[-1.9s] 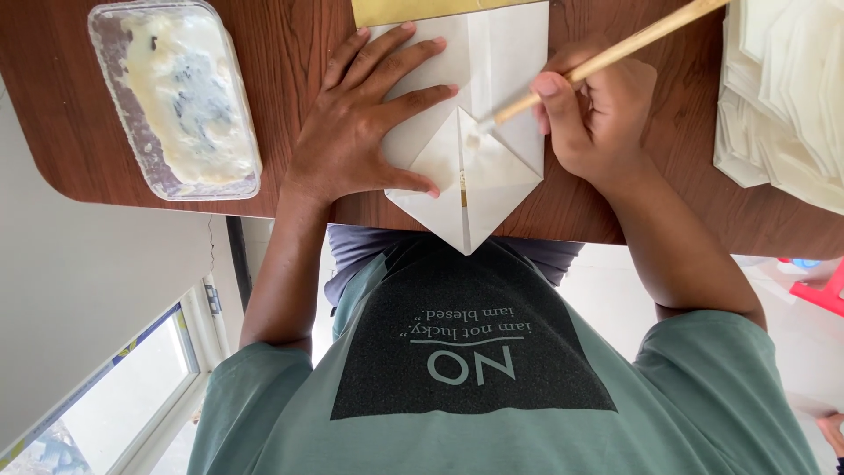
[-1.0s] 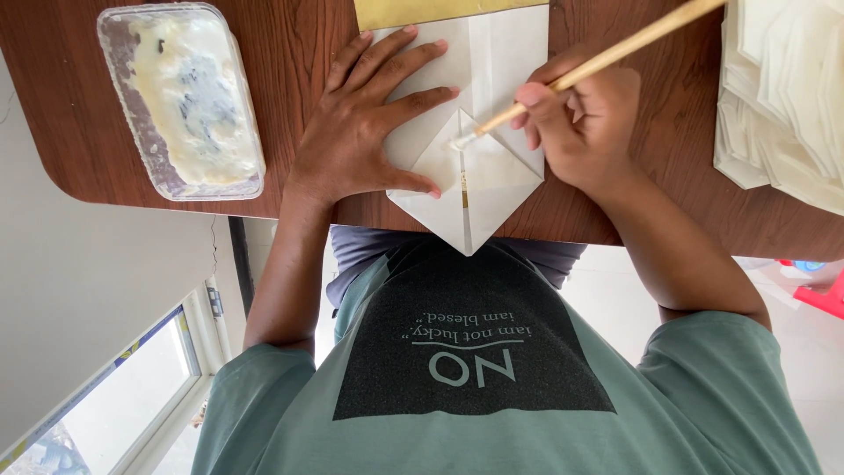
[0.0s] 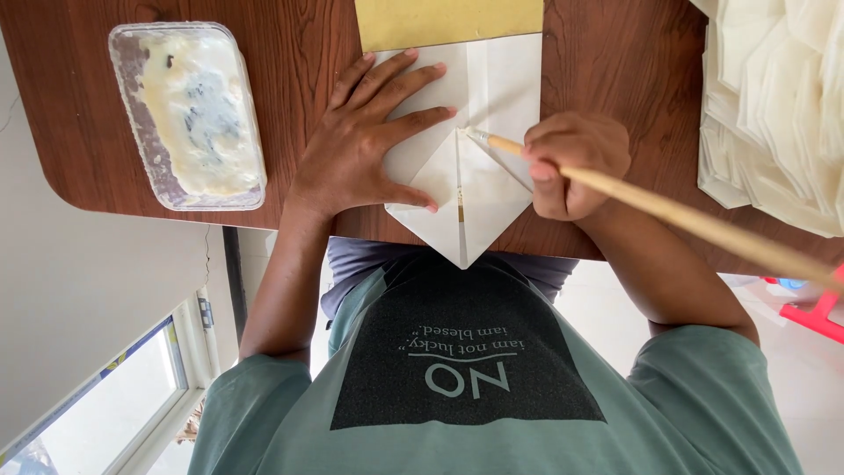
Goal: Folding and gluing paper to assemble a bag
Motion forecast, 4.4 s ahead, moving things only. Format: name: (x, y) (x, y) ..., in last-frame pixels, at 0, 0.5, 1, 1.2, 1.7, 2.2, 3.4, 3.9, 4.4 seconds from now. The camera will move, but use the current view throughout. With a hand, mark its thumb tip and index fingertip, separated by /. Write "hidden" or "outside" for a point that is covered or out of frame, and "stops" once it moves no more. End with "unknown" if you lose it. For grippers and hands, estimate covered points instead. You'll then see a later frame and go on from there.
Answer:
wooden glue brush: (646, 201) (653, 177) (661, 113) (646, 144) (316, 141) (191, 105) (207, 96) stops
white paper bag: (462, 139) (462, 139) (462, 139) (462, 139) (462, 139) (462, 139) (455, 128) (446, 130) (446, 123)
left hand: (441, 206)/(451, 112) (441, 203)/(452, 111) (440, 206)/(448, 108) (450, 206)/(447, 119) (225, 205)/(218, 206) (122, 165)/(113, 168) (428, 149)/(427, 133) (451, 134)/(449, 137) (397, 155)/(399, 154)
right hand: (537, 160)/(531, 155) (548, 168)/(534, 159) (545, 118)/(536, 121) (562, 149)/(549, 133) (352, 85)/(371, 79) (210, 23)/(229, 11) (496, 157)/(491, 146) (491, 156)/(491, 153) (488, 151)/(484, 150)

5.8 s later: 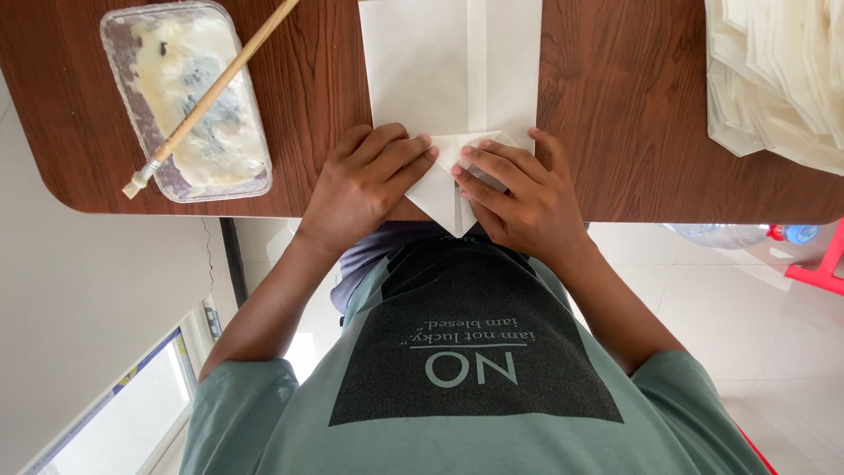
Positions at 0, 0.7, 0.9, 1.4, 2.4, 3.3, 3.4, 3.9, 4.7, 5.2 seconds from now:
wooden glue brush: (218, 88) (218, 88) (218, 88) (218, 88) (218, 88) (218, 88) (218, 88) (218, 88) (207, 98) (386, 172)
white paper bag: (452, 103) (453, 105) (453, 106) (453, 121) (454, 125) (454, 117) (453, 117) (452, 122) (464, 68) (464, 68)
left hand: (418, 159)/(430, 159) (424, 189)/(456, 165) (425, 196)/(456, 171) (436, 219)/(439, 201) (441, 210)/(437, 211) (437, 192)/(462, 170) (432, 192)/(459, 169) (453, 212)/(443, 168) (231, 142)/(226, 121) (278, 162)/(267, 158)
right hand: (463, 183)/(453, 176) (466, 193)/(458, 162) (465, 200)/(458, 173) (472, 215)/(476, 208) (474, 204)/(489, 208) (474, 171)/(483, 177) (482, 176)/(486, 181) (466, 209)/(470, 168) (470, 173)/(471, 163) (290, 216)/(297, 143)

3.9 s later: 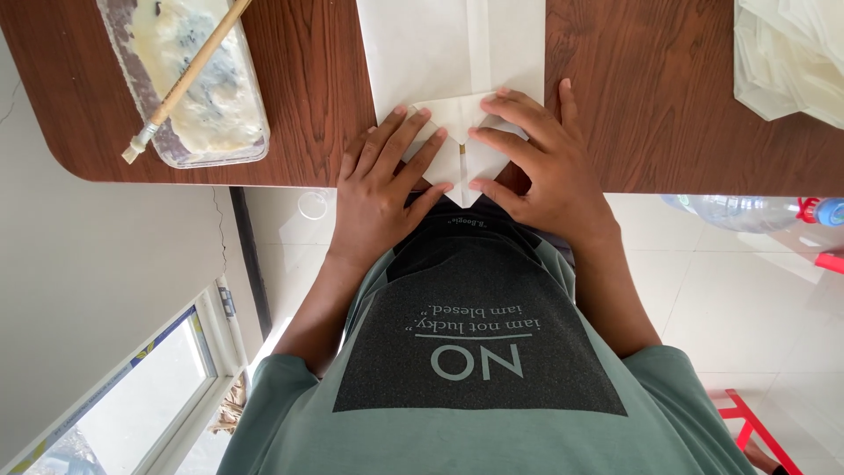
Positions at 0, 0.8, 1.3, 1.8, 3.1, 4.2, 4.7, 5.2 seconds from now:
wooden glue brush: (203, 55) (194, 58) (370, 135) (348, 115) (346, 152) (366, 184) (514, 35) (684, 185)
white paper bag: (455, 84) (468, 26) stops
clear plastic tub of glue: (183, 71) (183, 71) (183, 71) (169, 48) (146, 63) (104, 65) (111, 57) (182, 111)
left hand: (454, 179)/(444, 132) (221, 99)/(215, 77) (271, 122)/(257, 114) (287, 134)/(127, 105) (280, 145)/(148, 159) (271, 152)/(139, 161) (283, 124)/(110, 121) (347, 171)/(310, 143)
right hand: (468, 177)/(473, 133) (471, 135)/(472, 125) (281, 176)/(288, 100) (296, 111)/(299, 94) (260, 151)/(274, 142) (276, 180)/(292, 170) (498, 16)/(488, 30) (653, 176)/(620, 169)

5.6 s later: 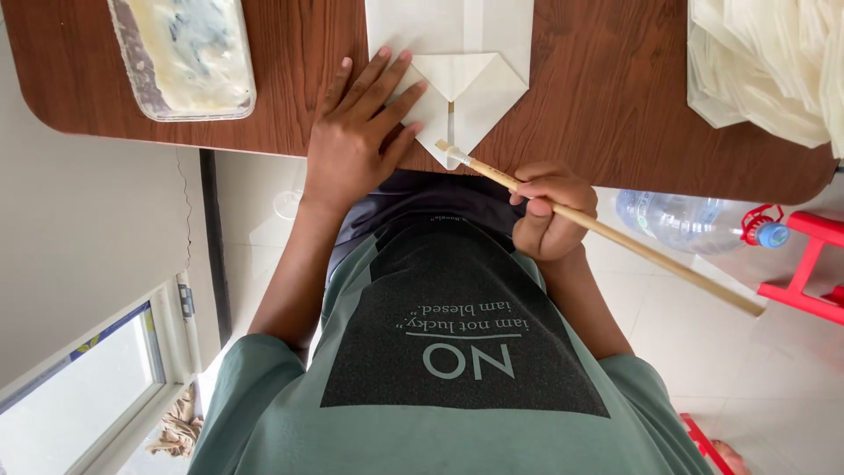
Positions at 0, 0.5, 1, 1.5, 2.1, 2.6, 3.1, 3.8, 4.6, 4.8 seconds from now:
wooden glue brush: (596, 227) (592, 214) (598, 213) (585, 197) (597, 188) (576, 226) (576, 237) (568, 246) (556, 252) (608, 238)
left hand: (422, 117)/(424, 83) (414, 110)/(420, 83) (407, 103)/(420, 80) (397, 104)/(419, 81) (399, 106)/(421, 82) (399, 107)/(420, 83) (402, 106)/(420, 82) (440, 95)/(443, 74) (430, 93)/(447, 71) (430, 96)/(447, 70)
right hand: (537, 201)/(522, 187) (517, 189)/(510, 178) (519, 179)/(509, 171) (501, 166)/(493, 161) (508, 173)/(503, 177) (500, 181)/(500, 171) (509, 194)/(507, 186) (520, 204)/(518, 194) (515, 215)/(516, 200) (549, 211)/(536, 197)

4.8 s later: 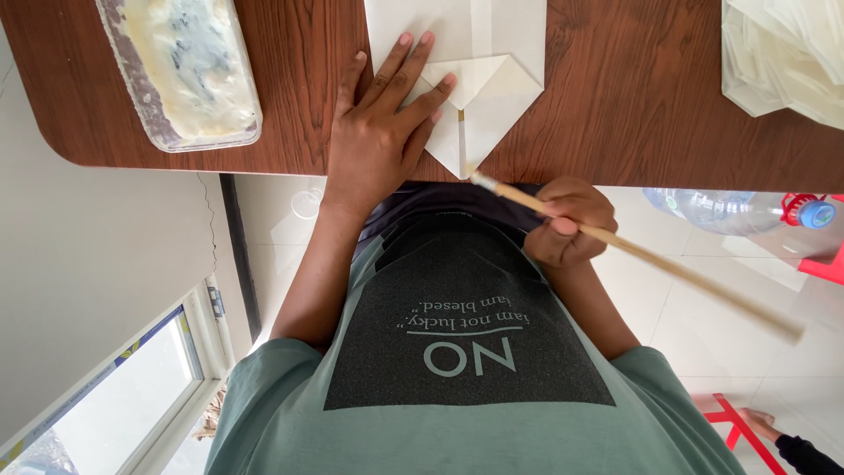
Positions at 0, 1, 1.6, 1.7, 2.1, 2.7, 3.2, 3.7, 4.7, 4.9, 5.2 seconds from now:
wooden glue brush: (630, 251) (658, 204) (642, 235) (634, 210) (644, 182) (594, 184) (609, 223) (635, 226) (660, 232) (587, 202) (666, 194)
left hand: (435, 107)/(452, 78) (432, 106)/(454, 74) (434, 108)/(457, 74) (434, 107)/(456, 73) (405, 114)/(451, 75) (412, 115)/(451, 76) stops
right hand: (566, 223)/(552, 207) (574, 193)/(557, 188) (574, 195)/(554, 180) (556, 181)/(541, 168) (562, 164)/(539, 154) (507, 172)/(495, 168) (532, 192)/(520, 182) (562, 193)/(551, 185) (584, 211)/(564, 199) (524, 184)/(513, 180) (582, 185)/(559, 178)

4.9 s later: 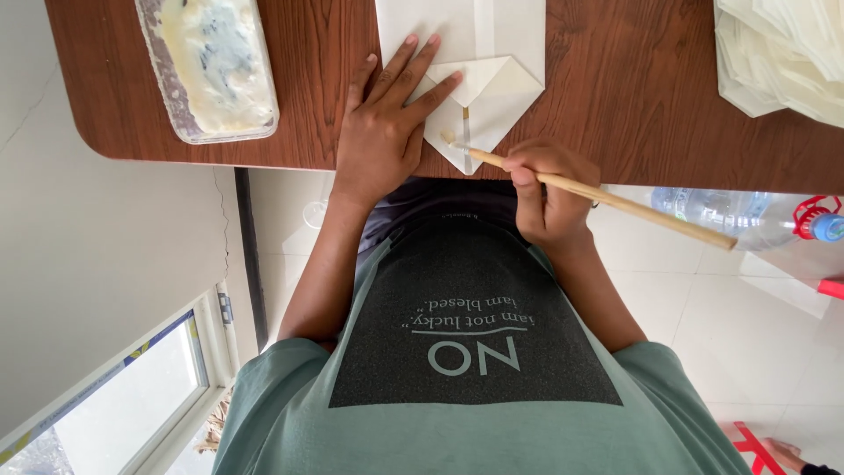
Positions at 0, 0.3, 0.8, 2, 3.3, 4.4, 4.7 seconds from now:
wooden glue brush: (589, 191) (666, 180) (434, 97) (243, 72) stops
white paper bag: (466, 73) (466, 73) (466, 73) (466, 73) (443, 7) outside (449, 2)
left hand: (422, 108)/(460, 70) (419, 109)/(458, 67) (312, 132)/(317, 123) (242, 161)/(227, 138) (437, 120)/(435, 81) (432, 111)/(412, 118) (428, 107)/(427, 105)
right hand: (526, 168)/(516, 166) (581, 165)/(560, 163) (372, 96)/(389, 80) (367, 96)/(355, 85) (469, 155)/(468, 155) (484, 102)/(496, 101) (487, 101)/(494, 99)

